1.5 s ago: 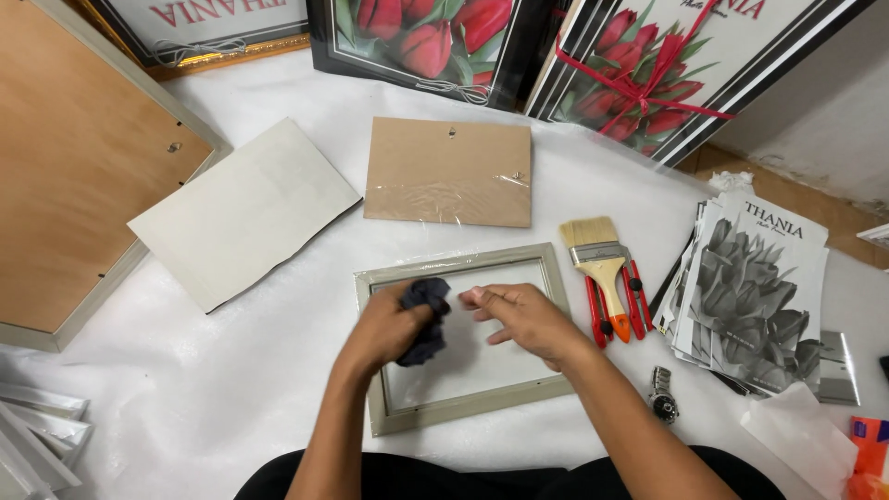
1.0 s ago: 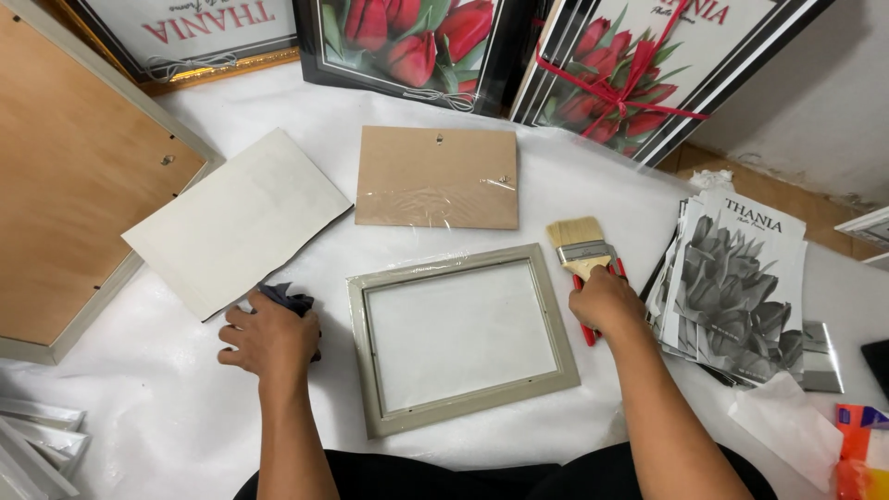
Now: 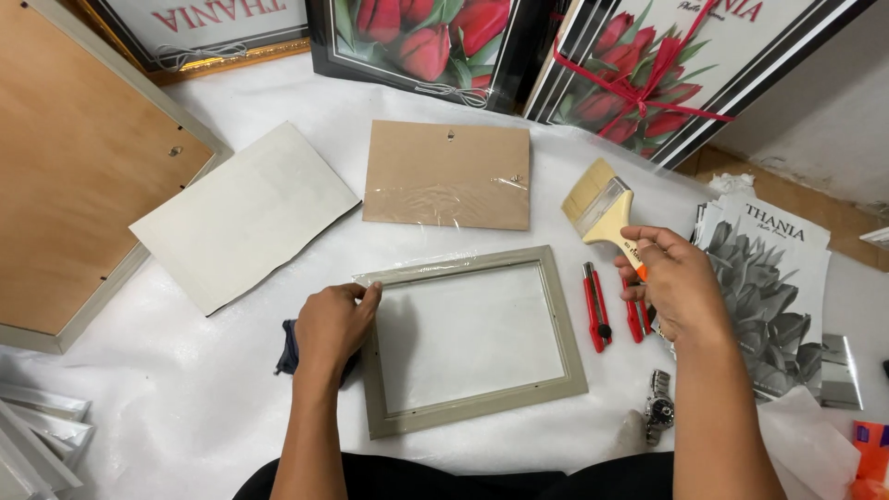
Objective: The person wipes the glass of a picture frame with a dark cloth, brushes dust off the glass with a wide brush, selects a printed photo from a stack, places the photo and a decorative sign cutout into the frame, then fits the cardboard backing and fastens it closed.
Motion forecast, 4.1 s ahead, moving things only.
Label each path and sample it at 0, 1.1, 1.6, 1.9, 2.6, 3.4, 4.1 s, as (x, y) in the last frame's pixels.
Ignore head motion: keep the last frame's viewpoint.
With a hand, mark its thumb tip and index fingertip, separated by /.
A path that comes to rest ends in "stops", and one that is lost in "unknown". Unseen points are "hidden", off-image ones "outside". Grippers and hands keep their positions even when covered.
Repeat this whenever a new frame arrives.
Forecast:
wide brush with orange-tipped handle: (607, 218) (397, 370) (551, 333) (413, 351) (444, 352) (465, 304) (547, 295)
left hand: (376, 287)/(368, 306) (372, 287)/(351, 274) (372, 285)/(351, 275) (371, 286)/(351, 275) (367, 283)/(346, 271) stops
right hand: (646, 244)/(626, 232) (422, 378)/(411, 372) (562, 316)/(566, 324) (440, 358)/(428, 344) (468, 340)/(458, 335) (496, 293)/(490, 289) (573, 279)/(570, 287)

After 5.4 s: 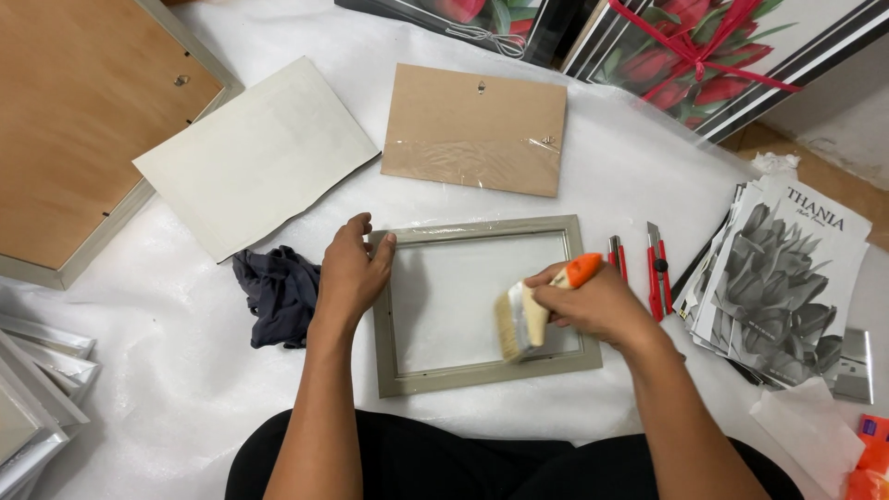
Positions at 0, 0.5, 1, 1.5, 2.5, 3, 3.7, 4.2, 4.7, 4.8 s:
wide brush with orange-tipped handle: (531, 312) (525, 324) (433, 338) (564, 317) (469, 285) (491, 278) (421, 292) (505, 260) (593, 257) (576, 248)
right hand: (535, 298)/(532, 286) (517, 292)/(533, 300) (448, 347)/(438, 322) (561, 306)/(559, 289) (480, 292)/(478, 270) (504, 278)/(501, 259) (442, 310)/(435, 285) (536, 284)/(529, 256) (608, 251)/(609, 232) (590, 257)/(586, 240)

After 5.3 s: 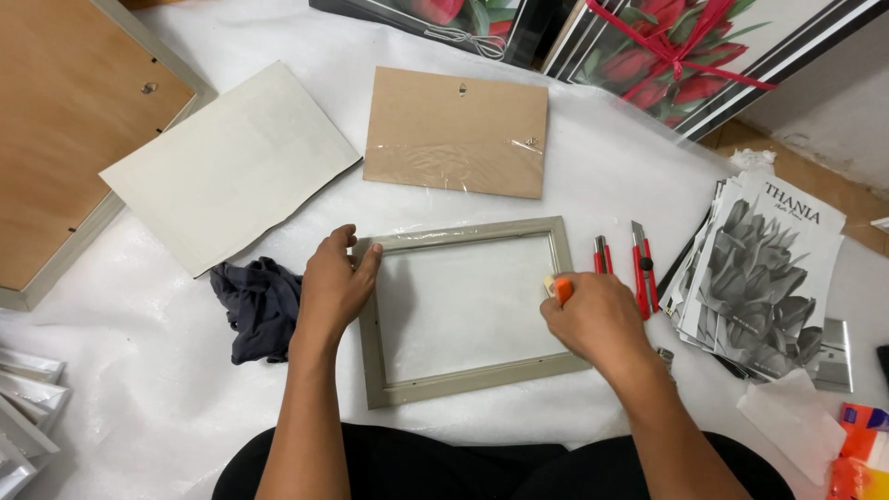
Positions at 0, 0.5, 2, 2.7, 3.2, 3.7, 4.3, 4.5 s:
wide brush with orange-tipped handle: (553, 287) (420, 315) (475, 290) (442, 330) (523, 304) (613, 220) (618, 228) (622, 227)
right hand: (556, 308)/(554, 303) (438, 347)/(426, 322) (496, 296)/(485, 278) (462, 343)/(450, 322) (535, 309)/(527, 296) (641, 213)/(640, 206) (631, 252)/(606, 257) (680, 213)/(659, 210)

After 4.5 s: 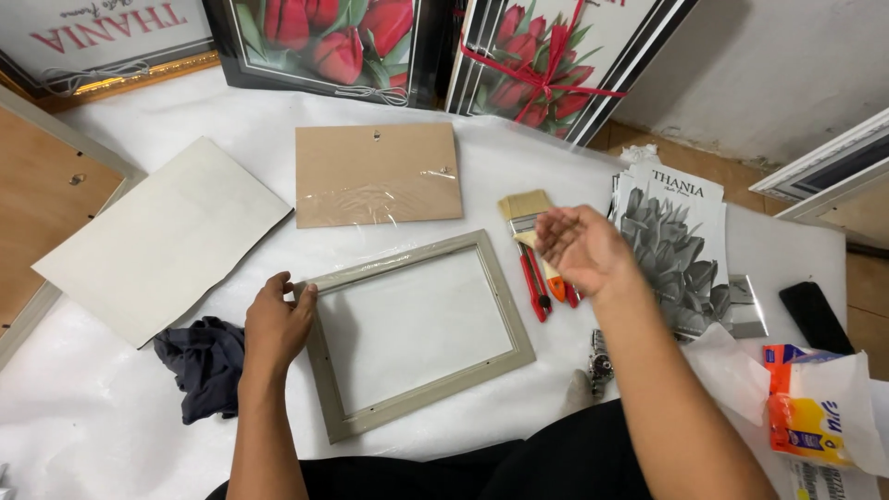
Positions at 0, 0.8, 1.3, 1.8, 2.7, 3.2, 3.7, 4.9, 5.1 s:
stack of printed photos with grey tulip sheet on top: (670, 254) (670, 249) (669, 247) (672, 247) (673, 244) (677, 254) (666, 251) (682, 234) (681, 233)
left hand: (310, 291)/(283, 281) (310, 291)/(282, 283) (312, 290)/(284, 282) (309, 295)/(283, 286) (352, 289)/(330, 269) (585, 352)/(591, 329) (585, 318)/(586, 301) (628, 320)/(604, 290) (631, 322)/(595, 288)
right hand: (567, 210)/(551, 210) (588, 276)/(638, 246) (624, 270)/(609, 269) (592, 287)/(605, 273) (599, 287)/(610, 271) (606, 289)/(607, 281) (606, 283)/(599, 277) (644, 268)/(631, 250) (644, 265)/(637, 246)

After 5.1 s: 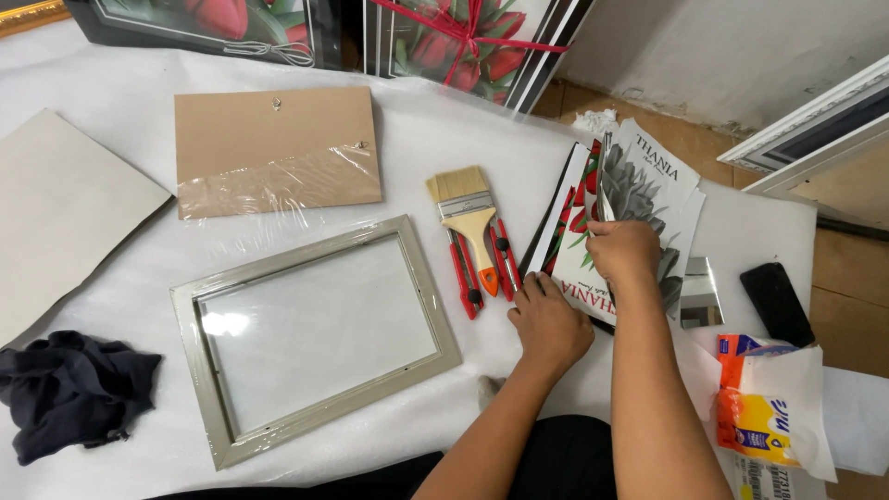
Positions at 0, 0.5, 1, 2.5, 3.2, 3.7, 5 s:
stack of printed photos with grey tulip sheet on top: (642, 212) (642, 214) (642, 217) (634, 223) (634, 230) (631, 225) (645, 233)
left hand: (578, 315)/(542, 276) (576, 304)/(533, 275) (566, 313)/(524, 274) (580, 312)/(562, 266) (586, 319)/(582, 290) (583, 333)/(569, 286) (650, 272)/(618, 241)
right hand: (597, 250)/(590, 228) (591, 257)/(581, 235) (588, 255)/(580, 234) (586, 262)/(580, 235) (552, 258)/(614, 246) (565, 268)/(606, 252) (588, 304)/(580, 269)

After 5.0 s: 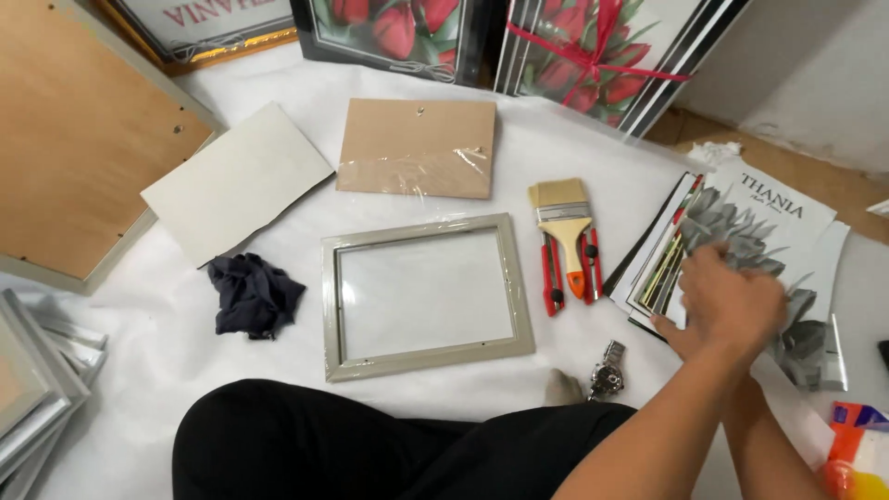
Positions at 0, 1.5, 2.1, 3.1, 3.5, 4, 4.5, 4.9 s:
stack of printed photos with grey tulip sheet on top: (757, 253) (807, 264) (805, 264) (796, 265) (790, 262) (793, 263) stops
left hand: (750, 283)/(720, 253) (690, 302)/(678, 287) (751, 330)/(734, 303) (706, 294)/(679, 284) (676, 290)/(673, 276) (750, 307)/(710, 312) (729, 297)/(723, 299) (725, 286)/(700, 290)
right hand: (683, 323)/(679, 287) (785, 319)/(818, 298) (774, 322)/(826, 293) (749, 311)/(753, 287) (752, 312)/(753, 305) (762, 316)/(758, 311) (745, 313)/(750, 307) (765, 318)/(755, 313)

